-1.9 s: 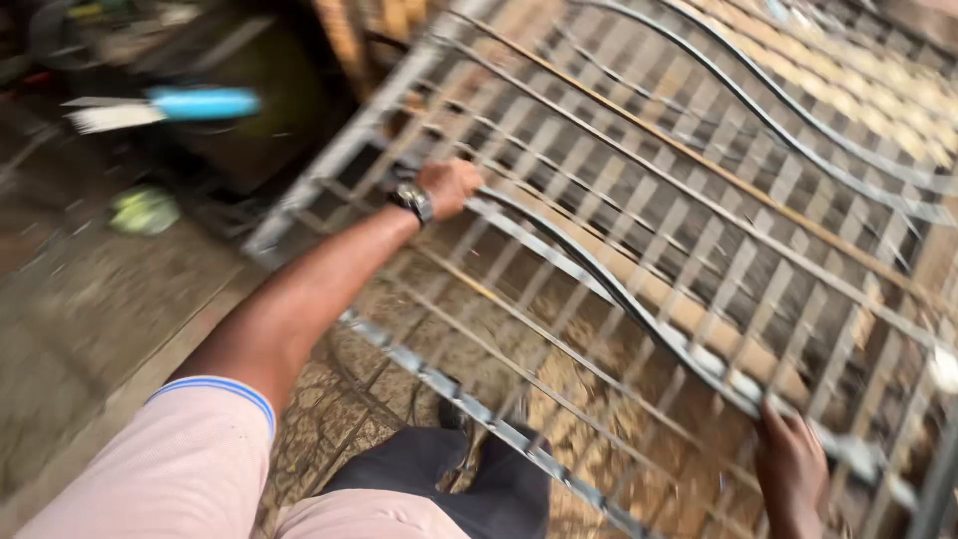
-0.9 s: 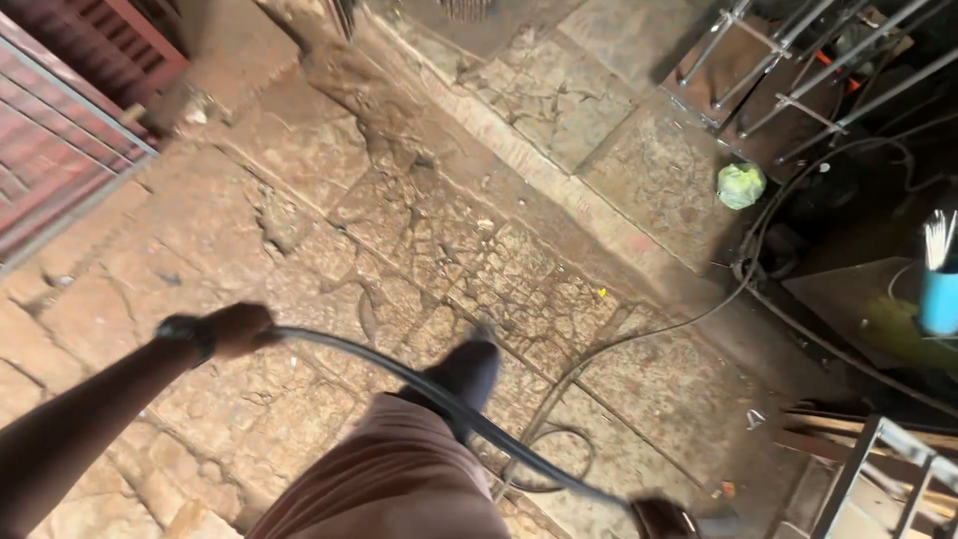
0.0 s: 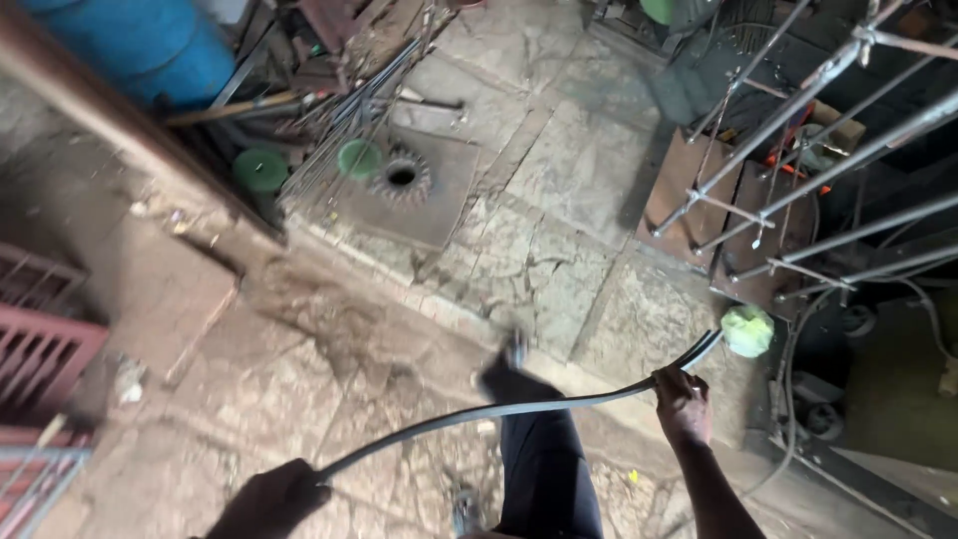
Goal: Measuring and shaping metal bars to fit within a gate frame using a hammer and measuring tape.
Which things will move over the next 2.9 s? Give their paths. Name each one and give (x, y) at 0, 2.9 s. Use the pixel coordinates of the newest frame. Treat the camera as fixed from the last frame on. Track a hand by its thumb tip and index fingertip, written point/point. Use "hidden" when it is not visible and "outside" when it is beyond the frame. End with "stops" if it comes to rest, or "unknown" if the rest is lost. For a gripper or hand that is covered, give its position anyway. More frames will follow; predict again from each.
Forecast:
S-curved grey metal bar: (516, 407) (592, 139)
S-curved grey metal bar: (516, 407) (605, 137)
left hand: (326, 496)/(306, 497) (580, 96)/(585, 101)

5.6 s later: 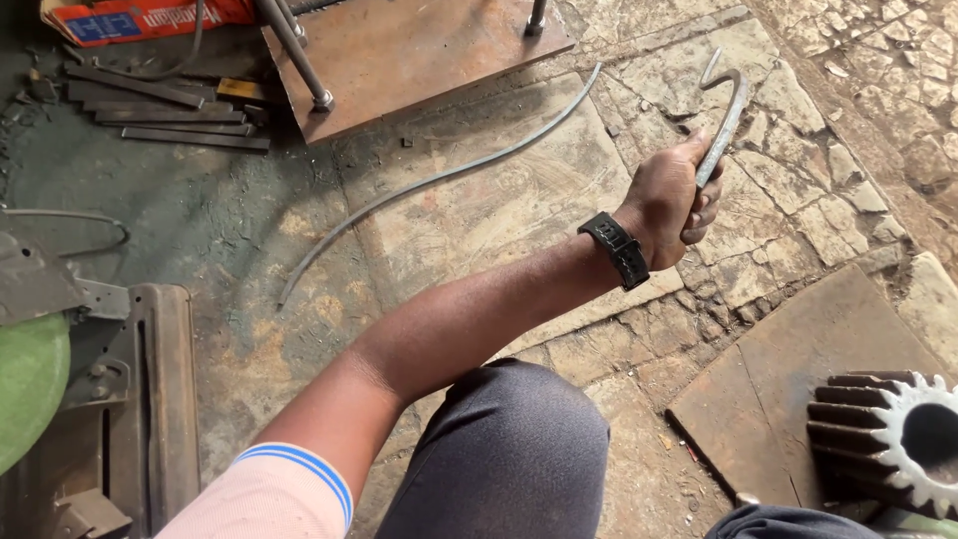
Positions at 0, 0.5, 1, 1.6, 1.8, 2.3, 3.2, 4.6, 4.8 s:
S-curved grey metal bar: (730, 120) (575, 200) (535, 233) (534, 236) (507, 245) (533, 226) (500, 258) (452, 331) (530, 273)
hammer with metal handle: hidden hidden (727, 492) (648, 309) (538, 271) (506, 272) (555, 260) (596, 261) (610, 324)
left hand: (697, 133)/(717, 170) (451, 318)/(449, 340) (415, 342)/(402, 341) (449, 287)/(442, 277) (448, 282)/(439, 279) (446, 286)/(438, 277) (392, 338)/(381, 334) (329, 415)/(320, 405) (424, 341)/(414, 343)

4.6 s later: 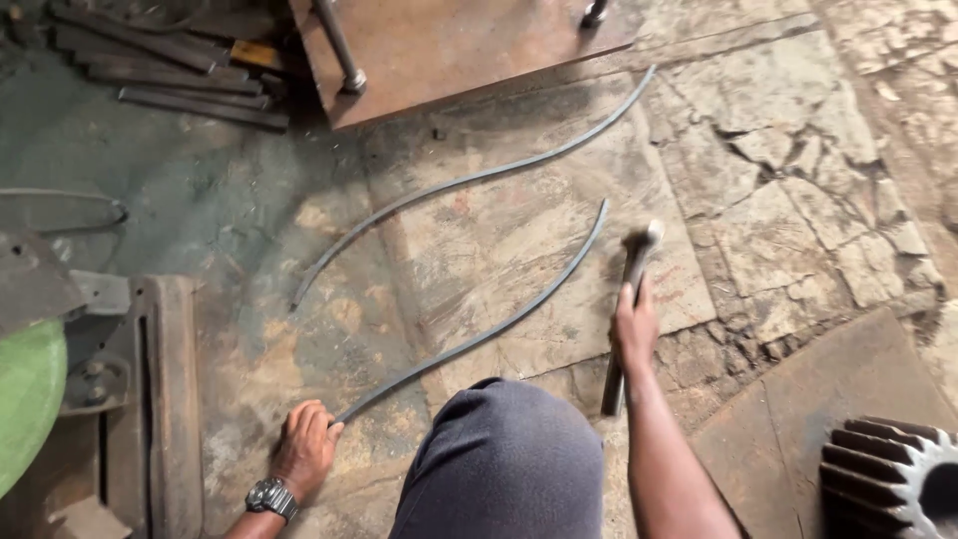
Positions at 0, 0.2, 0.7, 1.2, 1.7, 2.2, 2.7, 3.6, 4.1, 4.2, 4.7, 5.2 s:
S-curved grey metal bar: (472, 343) (561, 292) (642, 237) (633, 238) (614, 231) (617, 230) (612, 239) (607, 240) (583, 254) (585, 252) (553, 277) (522, 302)
hammer with metal handle: (632, 284) (640, 352) (640, 364) (633, 365) (604, 365) (509, 339) (551, 309) (624, 315) (611, 283) (611, 279) (604, 291) (660, 285)
left hand: (341, 428)/(332, 417) (444, 356)/(434, 357) (522, 314)/(514, 306) (515, 306)/(511, 296) (474, 342)/(468, 339) (475, 334)/(467, 337) (464, 352)/(453, 352) (518, 296)/(512, 272) (551, 273)/(553, 240) (550, 270)/(554, 239) (493, 306)/(499, 278) (440, 349)/(446, 319)
right hand: (626, 287)/(649, 267) (630, 357)/(660, 342) (630, 371)/(661, 359) (622, 373)/(653, 359) (584, 389)/(614, 381) (508, 369)/(529, 336) (544, 334)/(567, 305) (608, 337)/(640, 325) (599, 301)/(630, 284) (603, 300)/(629, 282) (595, 311)/(621, 294) (638, 311)/(674, 292)

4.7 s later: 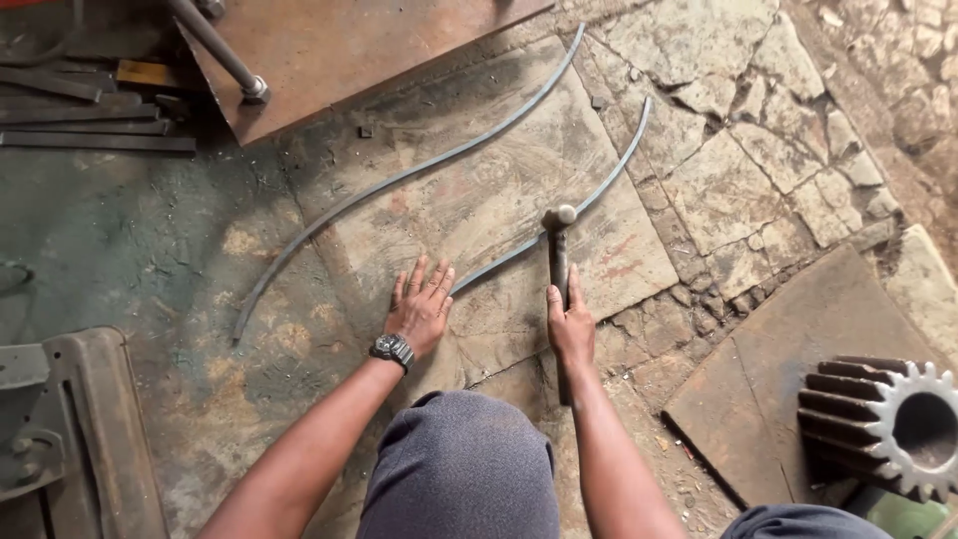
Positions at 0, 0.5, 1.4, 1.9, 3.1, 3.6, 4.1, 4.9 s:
S-curved grey metal bar: (506, 259) (478, 289) (487, 252) (742, 117) (804, 88) (799, 89) (797, 91) (724, 103)
hammer with metal handle: (558, 266) (607, 255) (600, 394) (646, 420) stops
left hand: (448, 298)/(451, 267) (398, 351)/(401, 318) (352, 399)/(350, 400) (743, 210)/(753, 192) (844, 192)/(857, 183) (839, 194)/(855, 183) (841, 198)/(856, 187) (750, 194)/(745, 212)
right hand: (552, 289)/(578, 267) (590, 285)/(625, 260) (652, 324)/(694, 316) outside outside outside outside (716, 310)/(748, 280)

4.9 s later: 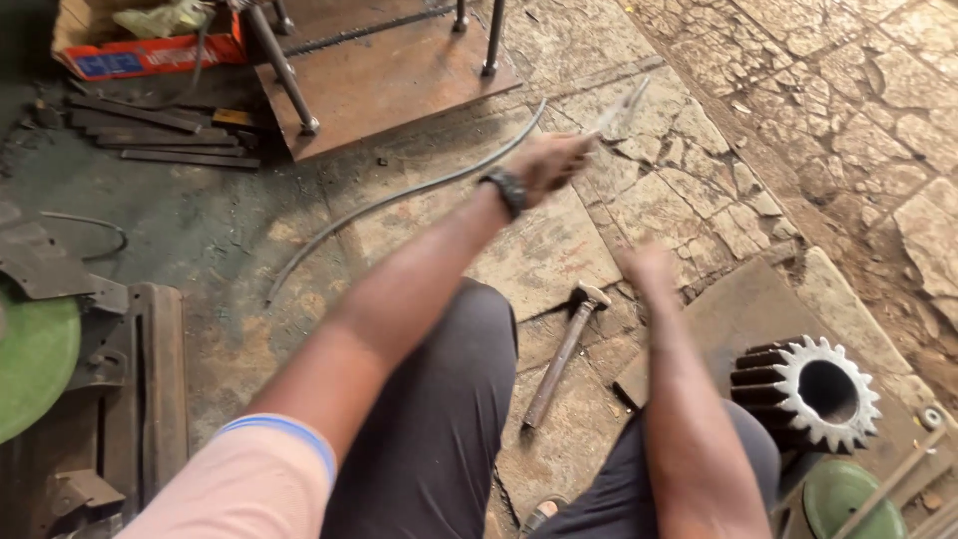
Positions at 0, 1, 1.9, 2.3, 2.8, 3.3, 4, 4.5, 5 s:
S-curved grey metal bar: (611, 117) (509, 212) (503, 212) (509, 210) (494, 207) (462, 168) stops
S-curved grey metal bar: (404, 195) (404, 195) (404, 195) (404, 195) (404, 195) (415, 172) (503, 187) (666, 128) (688, 128)
hammer with metal handle: (564, 352) (532, 245) (534, 192) (553, 274) (556, 305) (560, 299) (570, 308) (615, 286) (621, 279)
left hand: (591, 137)/(594, 152) (466, 235)/(450, 205) (466, 235)/(451, 201) (463, 230)/(444, 198) (394, 276)/(383, 277) (309, 243)/(292, 239) (437, 269)/(443, 282) (646, 137)/(671, 147) (670, 138)/(684, 158)
right hand: (616, 255)/(644, 239) (525, 286)/(554, 263) (534, 227)/(560, 205) (542, 303)/(577, 285) (543, 320)/(558, 315) (550, 317)/(565, 311) (558, 318)/(572, 317) (632, 311)/(630, 306) (626, 299)/(628, 295)

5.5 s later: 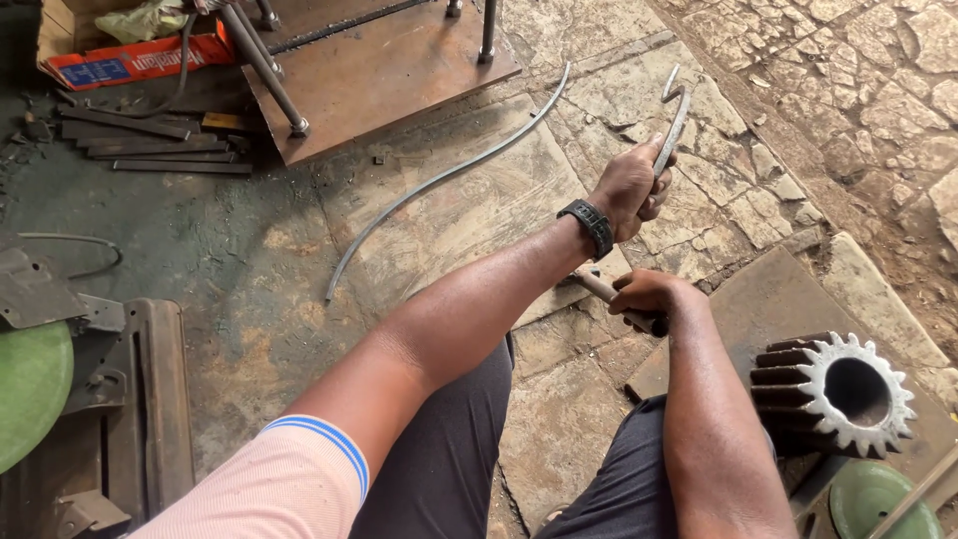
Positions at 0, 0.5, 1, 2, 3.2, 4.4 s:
S-curved grey metal bar: (677, 126) (678, 129) (668, 128) (674, 124) (517, 205) (514, 207)
left hand: (653, 137)/(671, 161) (654, 139)/(673, 164) (645, 140)/(663, 161) (647, 138)/(666, 163) (424, 306)/(415, 304) (494, 262)/(475, 233)
right hand: (617, 314)/(614, 306) (619, 316)/(615, 306) (619, 316)/(613, 305) (617, 312)/(617, 307) (611, 328)/(622, 314) (585, 328)/(604, 317)

